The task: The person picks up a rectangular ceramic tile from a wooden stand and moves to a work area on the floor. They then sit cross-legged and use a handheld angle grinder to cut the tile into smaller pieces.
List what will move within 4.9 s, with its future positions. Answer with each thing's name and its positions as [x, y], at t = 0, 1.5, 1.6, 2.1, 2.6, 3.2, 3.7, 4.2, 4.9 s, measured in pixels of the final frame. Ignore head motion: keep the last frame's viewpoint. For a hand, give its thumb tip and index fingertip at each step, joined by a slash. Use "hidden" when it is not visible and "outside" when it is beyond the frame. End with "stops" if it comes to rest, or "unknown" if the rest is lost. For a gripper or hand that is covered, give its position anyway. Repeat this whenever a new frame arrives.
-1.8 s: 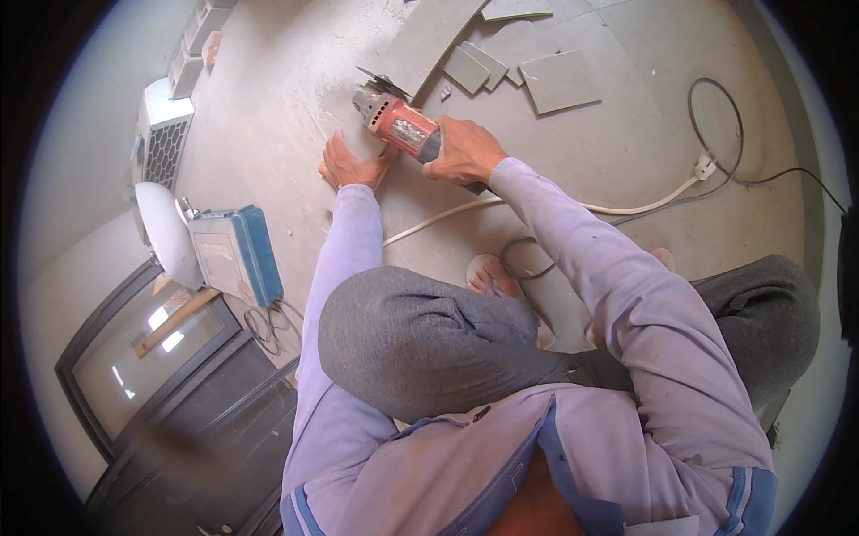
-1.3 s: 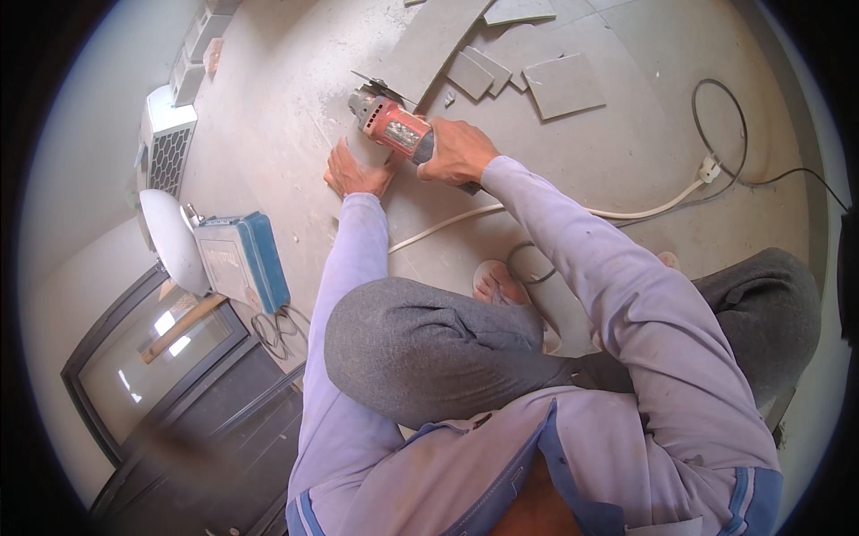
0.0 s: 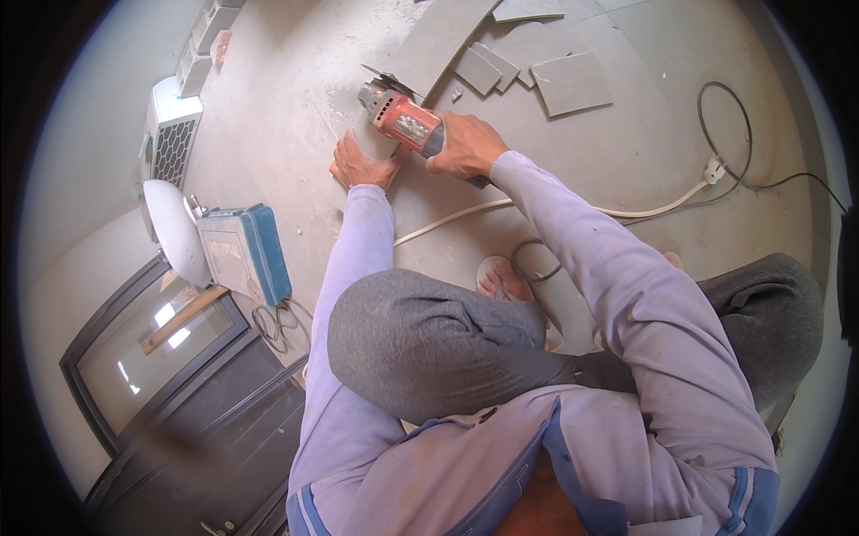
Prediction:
red and black angle grinder: [412, 126] [423, 132] [424, 133] [422, 132] [415, 128] [414, 129] [415, 130] [420, 131] [498, 78]
right hand: [437, 166]/[446, 135] [451, 177]/[460, 145] [451, 177]/[460, 144] [450, 177]/[460, 149] [442, 169]/[454, 139] [436, 168]/[451, 141] [443, 171]/[453, 141] [447, 173]/[457, 142] [496, 120]/[502, 75]

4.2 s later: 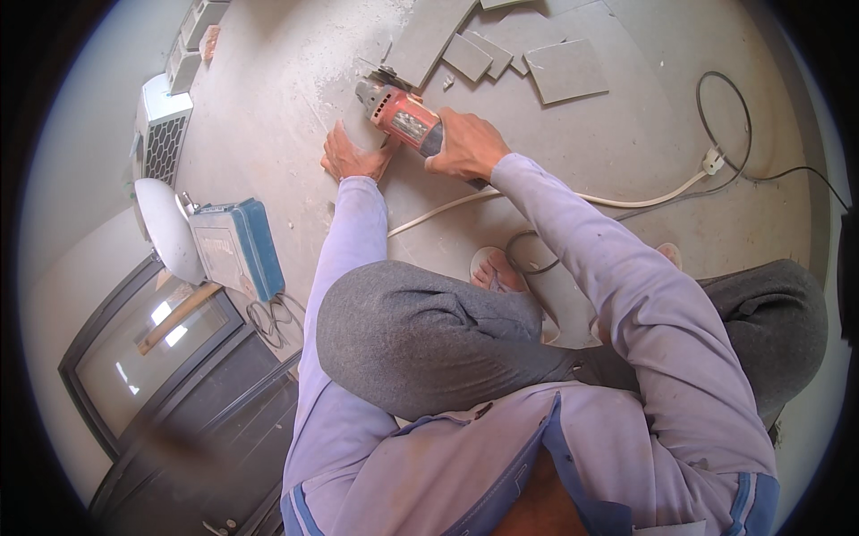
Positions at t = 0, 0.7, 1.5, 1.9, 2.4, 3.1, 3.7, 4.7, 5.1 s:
red and black angle grinder: [411, 121] [490, 64] [523, 57] [453, 69] [377, 111] [368, 128] [366, 133] [372, 122] [375, 119]
gray rectangular tile with ribbed back: [364, 129] [375, 117] [380, 129] [402, 128] [420, 133] [426, 131] [435, 130] [424, 137] [423, 137]
left hand: [399, 139]/[342, 123] [401, 142]/[344, 118] [371, 114]/[382, 111] [391, 120]/[387, 123] [440, 132]/[434, 147] [442, 122]/[433, 134] [448, 118]/[439, 129] [439, 129]/[417, 130] [437, 128]/[417, 130]
right hand: [439, 162]/[449, 131] [488, 107]/[494, 62] [530, 89]/[511, 83] [460, 86]/[455, 98] [389, 135]/[401, 130] [381, 152]/[385, 134] [378, 152]/[388, 146] [381, 142]/[395, 139] [384, 139]/[399, 135]

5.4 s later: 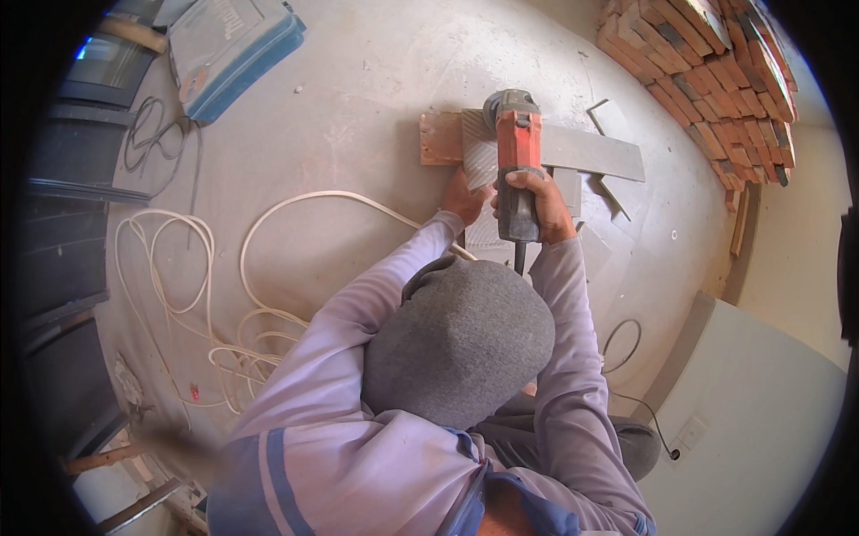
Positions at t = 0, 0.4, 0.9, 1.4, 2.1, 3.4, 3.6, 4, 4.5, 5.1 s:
red and black angle grinder: [518, 157] [528, 158] [544, 161] [534, 156] [504, 154] [501, 153] [505, 154] [504, 154] [510, 157] [522, 158]
right hand: [513, 176]/[503, 176] [522, 176]/[512, 176] [539, 175]/[527, 174] [530, 178]/[518, 176] [500, 173]/[493, 174] [496, 173]/[488, 174] [500, 174]/[491, 177] [498, 173]/[491, 173] [505, 172]/[494, 178] [515, 175]/[507, 178]

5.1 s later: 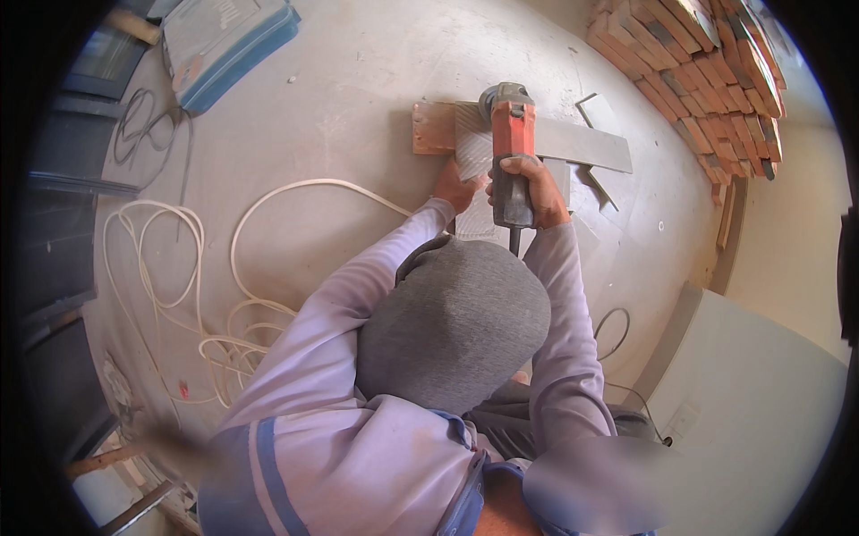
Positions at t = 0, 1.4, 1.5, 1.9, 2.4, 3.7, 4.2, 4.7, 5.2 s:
red and black angle grinder: [513, 146] [534, 153] [538, 152] [536, 156] [537, 158] [532, 152] [527, 149] [526, 151] [520, 148]
right hand: [506, 163]/[498, 166] [531, 164]/[515, 166] [535, 164]/[518, 167] [536, 169]/[517, 170] [536, 171]/[518, 172] [530, 164]/[514, 169] [525, 160]/[513, 166] [524, 160]/[511, 169] [515, 159]/[506, 164]

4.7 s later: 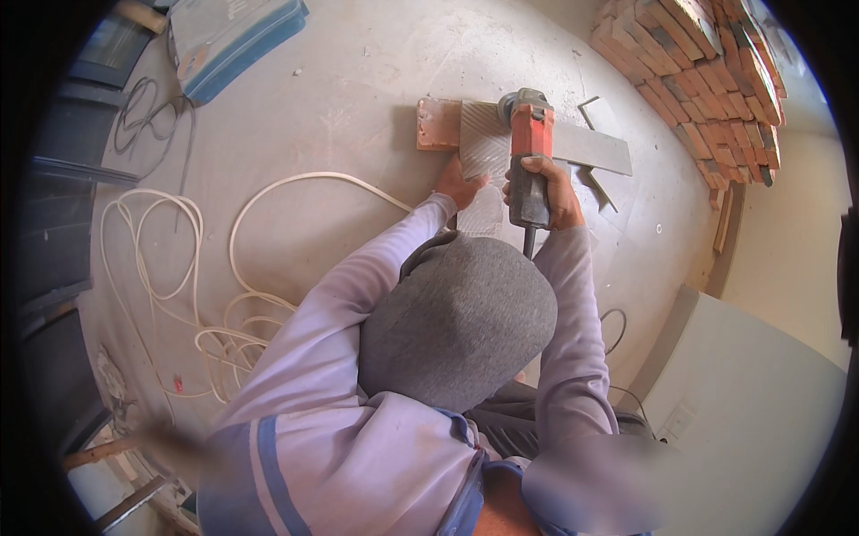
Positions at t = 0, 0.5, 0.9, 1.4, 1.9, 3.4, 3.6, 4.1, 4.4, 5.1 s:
red and black angle grinder: [530, 150] [524, 147] [515, 144] [500, 142] [509, 143] [540, 153] [517, 145] [502, 141] [502, 140] [508, 144]
left hand: [489, 177]/[470, 151] [489, 176]/[471, 151] [490, 177]/[469, 153] [488, 178]/[460, 152] [492, 174]/[458, 150] [495, 226]/[485, 187] [488, 223]/[490, 193] [485, 218]/[490, 195] [486, 220]/[489, 198] [492, 226]/[491, 194]
right hand: [528, 159]/[514, 167] [519, 157]/[510, 162] [512, 156]/[500, 164] [497, 153]/[484, 165] [507, 152]/[492, 165] [537, 174]/[526, 171] [515, 162]/[506, 162] [499, 159]/[493, 161] [500, 157]/[494, 160] [508, 157]/[496, 166]

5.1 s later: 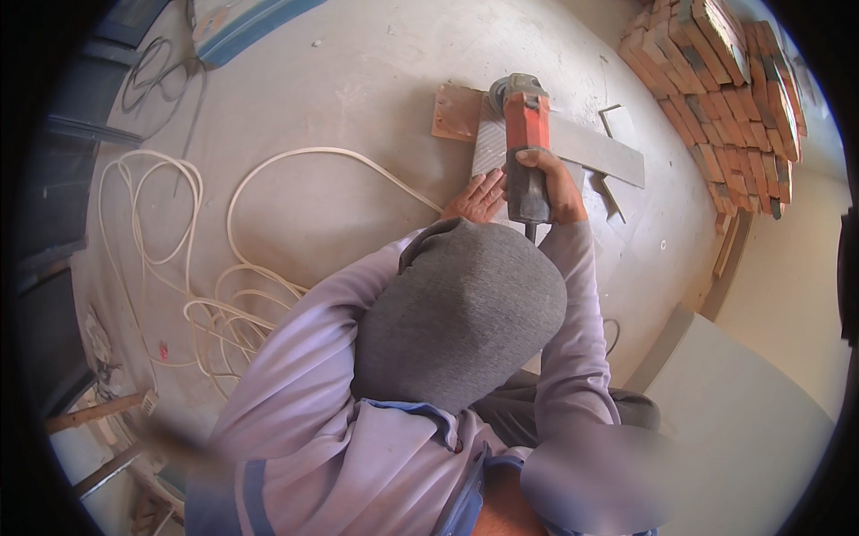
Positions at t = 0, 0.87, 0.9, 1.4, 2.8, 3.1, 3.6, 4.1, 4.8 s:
red and black angle grinder: [526, 141] [528, 142] [528, 142] [529, 142] [537, 144] [538, 145] [548, 147] [551, 149] [559, 154]
right hand: [525, 154]/[511, 161] [522, 158]/[513, 159] [522, 157]/[513, 160] [526, 154]/[513, 161] [534, 159]/[520, 163] [535, 158]/[521, 163] [545, 160]/[531, 164] [549, 161]/[536, 163] [558, 167]/[543, 168]

